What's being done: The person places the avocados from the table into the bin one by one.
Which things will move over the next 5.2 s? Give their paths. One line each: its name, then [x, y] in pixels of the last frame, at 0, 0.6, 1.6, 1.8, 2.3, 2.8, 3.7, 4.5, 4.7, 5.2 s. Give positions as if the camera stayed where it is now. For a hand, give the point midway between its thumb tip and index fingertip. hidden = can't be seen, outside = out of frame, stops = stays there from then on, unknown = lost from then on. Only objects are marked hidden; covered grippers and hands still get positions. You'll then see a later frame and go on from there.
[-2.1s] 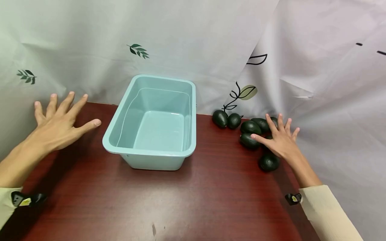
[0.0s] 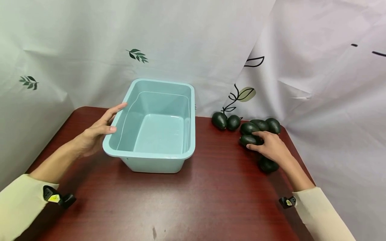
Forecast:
dark green avocado: [249, 141] [250, 141] [250, 136] [248, 136] [247, 135] [246, 132] [235, 124] [227, 122] [225, 121] [222, 118]
right hand: [249, 140] [249, 141] [249, 137] [248, 136] [247, 135] [244, 133] [234, 126] [225, 122] [223, 121] [221, 118]

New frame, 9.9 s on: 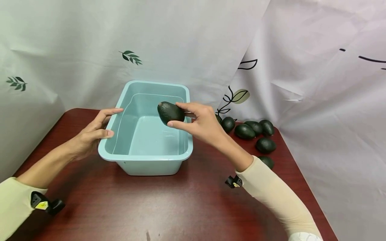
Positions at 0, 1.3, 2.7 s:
dark green avocado: [171, 114] [158, 152] [158, 152]
right hand: [168, 115] [175, 115] [199, 118]

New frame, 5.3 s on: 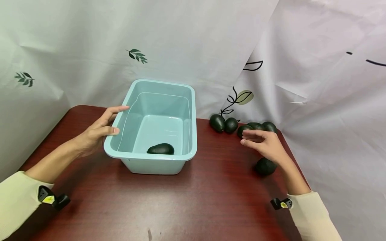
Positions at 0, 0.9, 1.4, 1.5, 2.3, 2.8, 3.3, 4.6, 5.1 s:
dark green avocado: [265, 167] [265, 167] [265, 167] [265, 167] [264, 165] [258, 160] [253, 154] [240, 146] [236, 144]
right hand: [241, 138] [255, 149] [259, 156] [261, 159] [260, 166] [254, 161] [250, 154] [235, 146] [232, 145]

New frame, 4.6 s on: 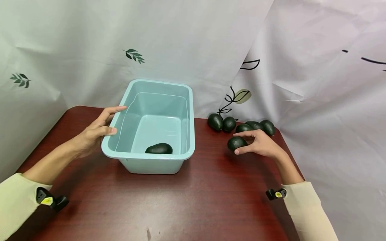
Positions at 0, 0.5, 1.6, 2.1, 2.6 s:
dark green avocado: [238, 145] [234, 143] [228, 133] [223, 127] [220, 122]
right hand: [233, 145] [231, 144] [224, 133] [219, 127] [217, 120]

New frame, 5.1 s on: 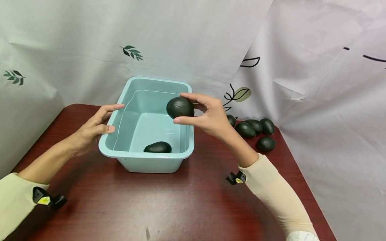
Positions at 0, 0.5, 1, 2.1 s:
dark green avocado: [180, 108] [173, 114] [169, 135] [147, 127]
right hand: [174, 109] [166, 114] [166, 119] [173, 113]

